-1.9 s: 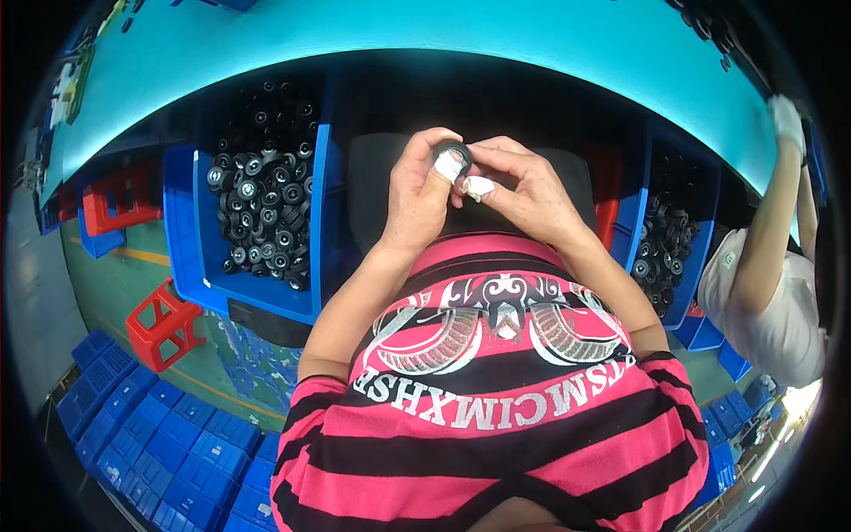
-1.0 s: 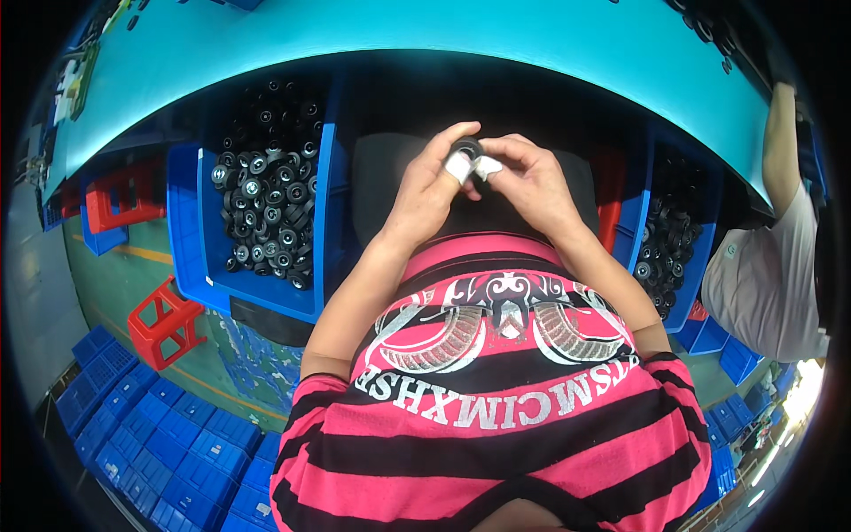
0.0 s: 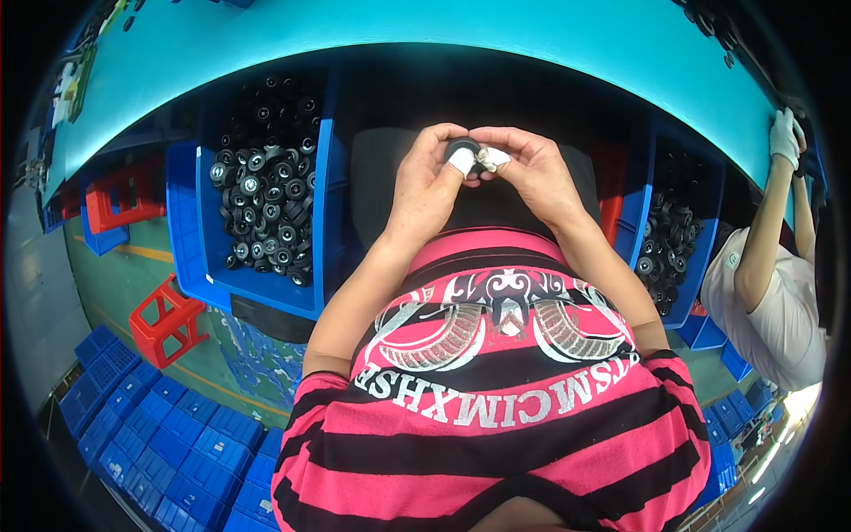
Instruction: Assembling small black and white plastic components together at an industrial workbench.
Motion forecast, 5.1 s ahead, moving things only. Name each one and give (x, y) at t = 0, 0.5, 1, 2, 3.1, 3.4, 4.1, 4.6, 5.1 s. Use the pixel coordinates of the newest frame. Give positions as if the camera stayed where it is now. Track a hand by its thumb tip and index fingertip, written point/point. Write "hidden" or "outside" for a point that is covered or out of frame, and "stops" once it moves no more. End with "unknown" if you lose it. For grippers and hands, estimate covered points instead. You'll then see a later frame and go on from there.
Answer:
black toy wheel with chrome hub: (463, 154) (464, 155) (460, 163) (543, 193) hidden hidden hidden hidden hidden
left hand: (469, 157)/(466, 134) (457, 164)/(459, 138) (457, 167)/(460, 144) (545, 231)/(542, 161) unknown
right hand: (484, 158)/(471, 139) (480, 167)/(470, 144) (480, 167)/(469, 146) (587, 191)/(570, 160) unknown

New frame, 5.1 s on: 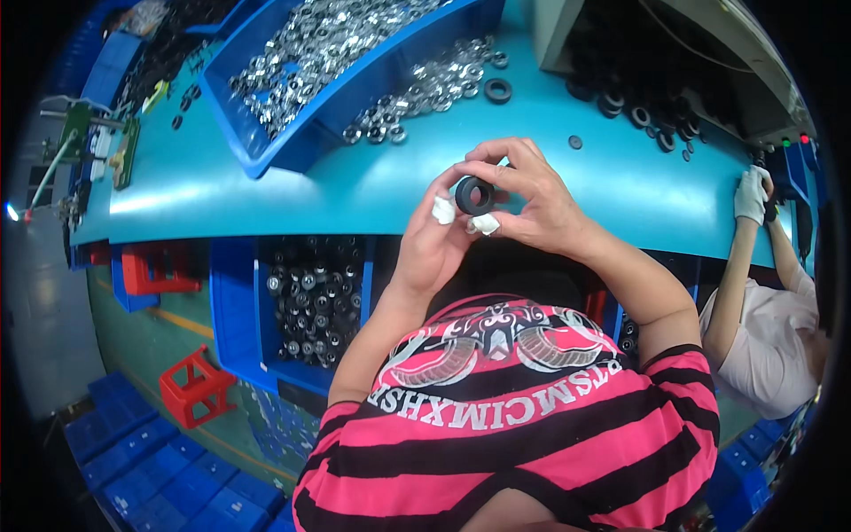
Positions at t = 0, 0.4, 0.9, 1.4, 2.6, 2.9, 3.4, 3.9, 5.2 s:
black rubber tire: (473, 196) (436, 217) (444, 212) (434, 214) (429, 213) (443, 213) (443, 208) (426, 216) (451, 224)
black rubber tire: (497, 90) (493, 92) (518, 129) stops
chrome wheel hub: (500, 60) (500, 60) (500, 60) (484, 105) (460, 208) (451, 214) (452, 216) (431, 219) (455, 223)
left hand: (446, 191)/(466, 164) (408, 213)/(440, 194) (413, 205)/(448, 186) (405, 209)/(439, 193) (431, 222)/(429, 196) (434, 222)/(443, 195) (449, 214)/(450, 192) (426, 214)/(433, 202) (458, 239)/(445, 206)
right hand: (486, 219)/(464, 170) (470, 122)/(475, 89) (514, 94)/(514, 68) (484, 118)/(484, 99) (461, 221)/(461, 196) (458, 225)/(455, 207) (460, 220)/(449, 205) (447, 230)/(440, 214) (461, 224)/(455, 210)

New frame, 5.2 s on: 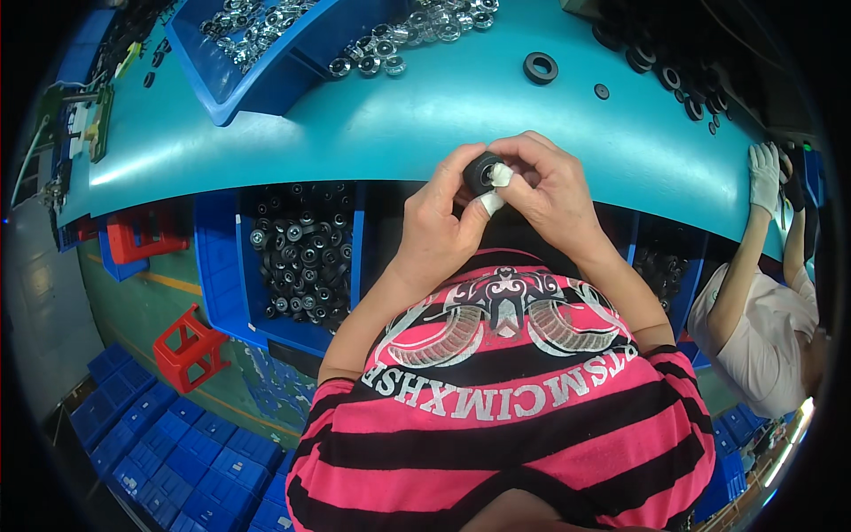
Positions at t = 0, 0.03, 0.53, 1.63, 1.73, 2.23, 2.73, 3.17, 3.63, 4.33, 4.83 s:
black rubber tire: (484, 173) (483, 171) (472, 170) (266, 274) hidden hidden hidden hidden hidden hidden hidden
black rubber tire: (540, 68) (540, 68) (540, 68) (540, 68) (540, 68) (540, 68) (540, 68) (545, 74) (510, 104) (477, 157) (461, 166)
chrome wheel hub: (489, 173) (489, 171) (478, 167) (266, 274) hidden hidden hidden hidden hidden hidden hidden
chrome wheel hub: hidden hidden hidden hidden hidden (591, 12) (627, 47) (604, 85) (556, 114) (510, 167) (508, 171)
left hand: (492, 196)/(476, 145) (493, 195)/(476, 144) (499, 190)/(466, 142) (280, 288)/(259, 267) (311, 269)/(293, 243) (489, 218)/(503, 188) (506, 212)/(518, 183) (519, 182)/(535, 160) (501, 157)/(494, 114) (487, 182)/(472, 133) (416, 167)/(466, 145)
right hand: (499, 174)/(490, 153) (499, 172)/(489, 150) (503, 172)/(490, 152) outside outside (599, 22)/(585, 3) (625, 60)/(618, 32) (587, 92)/(583, 50) (539, 123)/(532, 74) (504, 181)/(490, 158) (502, 194)/(492, 151)

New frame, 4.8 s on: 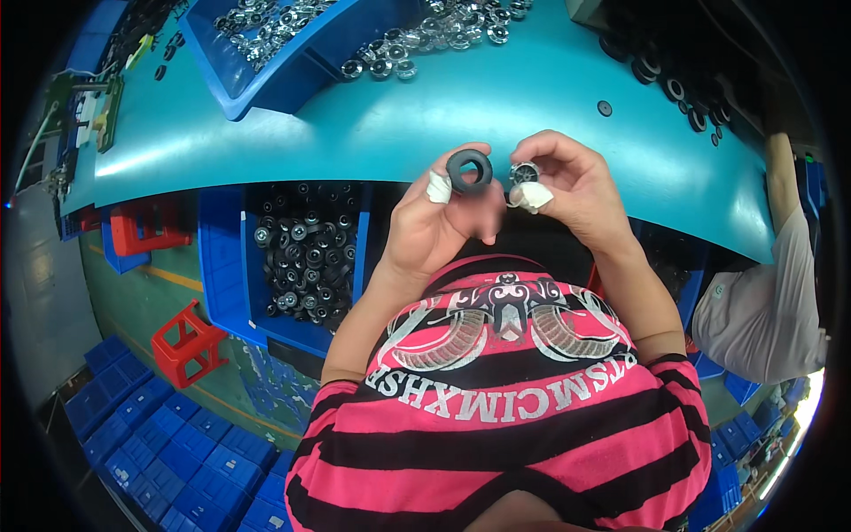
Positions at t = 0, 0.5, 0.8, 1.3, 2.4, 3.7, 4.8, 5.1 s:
black rubber tire: (468, 170) (464, 168) (468, 168) (484, 169) (467, 172) (481, 168) (491, 178) (480, 176)
chrome wheel hub: (524, 174) (525, 166) (527, 167) (511, 172) (475, 178) (490, 169) (518, 168) (506, 167)
left hand: (436, 167)/(484, 148) (434, 159)/(484, 142) (441, 159)/(488, 142) (493, 180)/(501, 145) (474, 168)/(478, 148) (490, 166)/(489, 132) (535, 196)/(519, 146) (527, 191)/(505, 147)
right hand: (518, 196)/(509, 155) (524, 188)/(513, 146) (525, 188)/(523, 152) (524, 186)/(516, 159) (503, 188)/(487, 161) (506, 178)/(497, 159) (523, 162)/(502, 169) (515, 164)/(492, 169)

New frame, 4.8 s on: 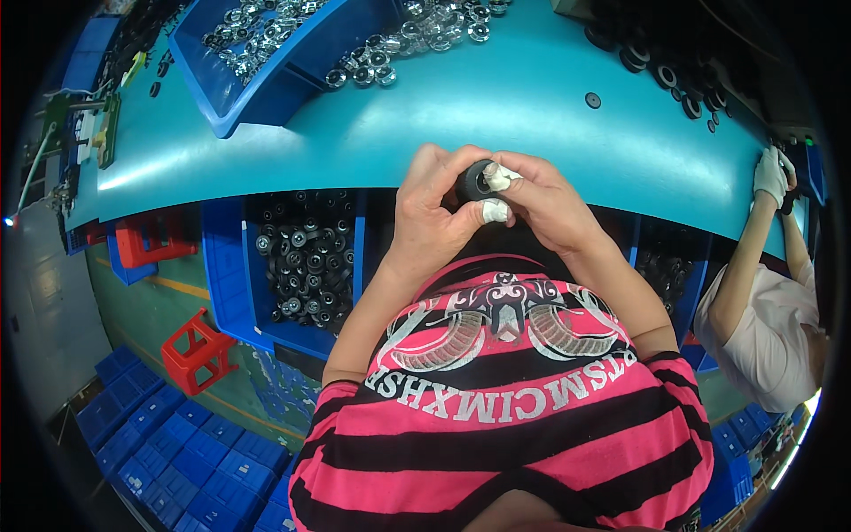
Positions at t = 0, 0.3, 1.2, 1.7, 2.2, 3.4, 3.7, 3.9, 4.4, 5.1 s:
black rubber tire: (480, 181) (465, 181) (465, 183) (469, 177) (464, 182) (448, 188) (402, 207) (347, 234) hidden hidden
chrome wheel hub: (487, 180) (474, 180) (466, 183) (470, 178) (464, 182) (450, 187) (407, 205) (347, 234) hidden hidden
black rubber tire: hidden hidden hidden hidden hidden hidden hidden hidden (611, 45) (424, 215)
left hand: (506, 208)/(486, 157) (497, 203)/(470, 160) (468, 207)/(457, 162) (482, 197)/(465, 159) (454, 176)/(460, 159) (471, 208)/(437, 170) (431, 214)/(392, 185) (345, 237)/(312, 224) (428, 225)/(420, 196) (385, 203)/(430, 179)
right hand: (491, 173)/(471, 182) (484, 175)/(463, 182) (486, 195)/(471, 155) (489, 185)/(476, 151) (481, 183)/(470, 162) (494, 181)/(477, 164) (507, 171)/(496, 154) (632, 104)/(629, 89) (612, 75)/(614, 55) (447, 99)/(443, 75)

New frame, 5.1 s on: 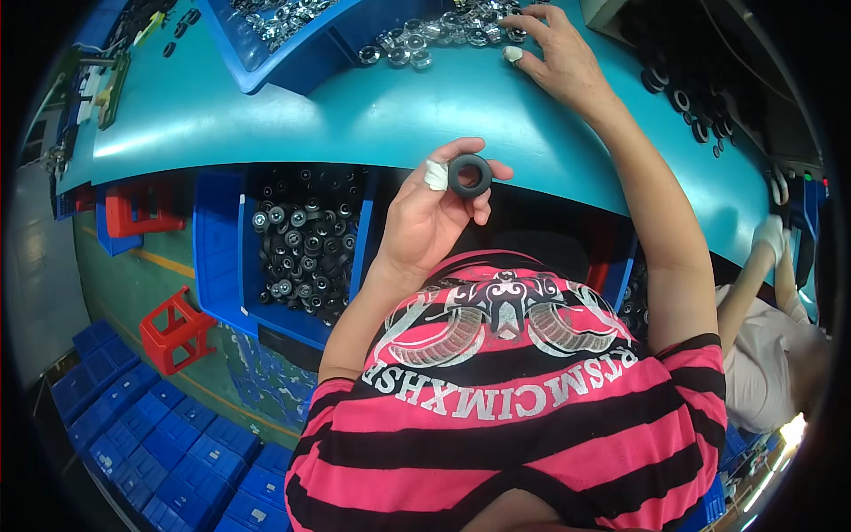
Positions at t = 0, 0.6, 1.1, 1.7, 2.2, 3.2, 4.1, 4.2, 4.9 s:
black rubber tire: (468, 174) (457, 164) (466, 159) (470, 163) (471, 168) (502, 158) (485, 160) stops
chrome wheel hub: (515, 36) (525, 61) (514, 146) (513, 164) (513, 168) (510, 166) (493, 170) (494, 169) (485, 169)
left hand: (432, 156)/(476, 140) (415, 151)/(449, 145) (424, 146)/(462, 146) (431, 147)/(467, 158) (433, 152)/(464, 166) (511, 167)/(510, 140) (491, 161)/(486, 137) (492, 160)/(488, 134) (482, 155)/(493, 138)
right hand: (494, 71)/(493, 49) (527, 71)/(518, 46) (515, 166)/(506, 131) (510, 181)/(507, 148) (509, 184)/(509, 153) (527, 178)/(527, 155) (509, 173)/(500, 151) (508, 174)/(500, 150) (503, 180)/(496, 157)

